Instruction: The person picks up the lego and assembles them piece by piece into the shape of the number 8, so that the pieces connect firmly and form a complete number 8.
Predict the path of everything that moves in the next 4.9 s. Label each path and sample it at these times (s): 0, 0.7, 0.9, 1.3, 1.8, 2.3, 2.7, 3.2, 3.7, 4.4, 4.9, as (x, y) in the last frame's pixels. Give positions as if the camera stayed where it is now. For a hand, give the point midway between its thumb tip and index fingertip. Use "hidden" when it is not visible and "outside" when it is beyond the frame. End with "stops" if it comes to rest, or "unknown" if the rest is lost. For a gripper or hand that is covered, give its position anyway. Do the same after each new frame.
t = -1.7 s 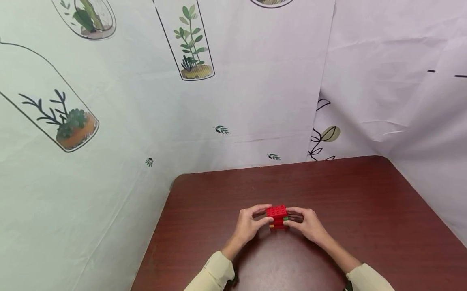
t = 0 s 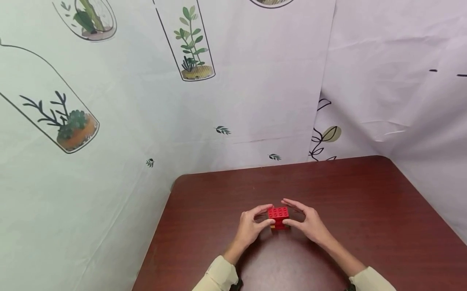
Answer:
right hand: (281, 212) (281, 214) (281, 214) (282, 214) (283, 215) (282, 215) (282, 215) (283, 216) (284, 219) stops

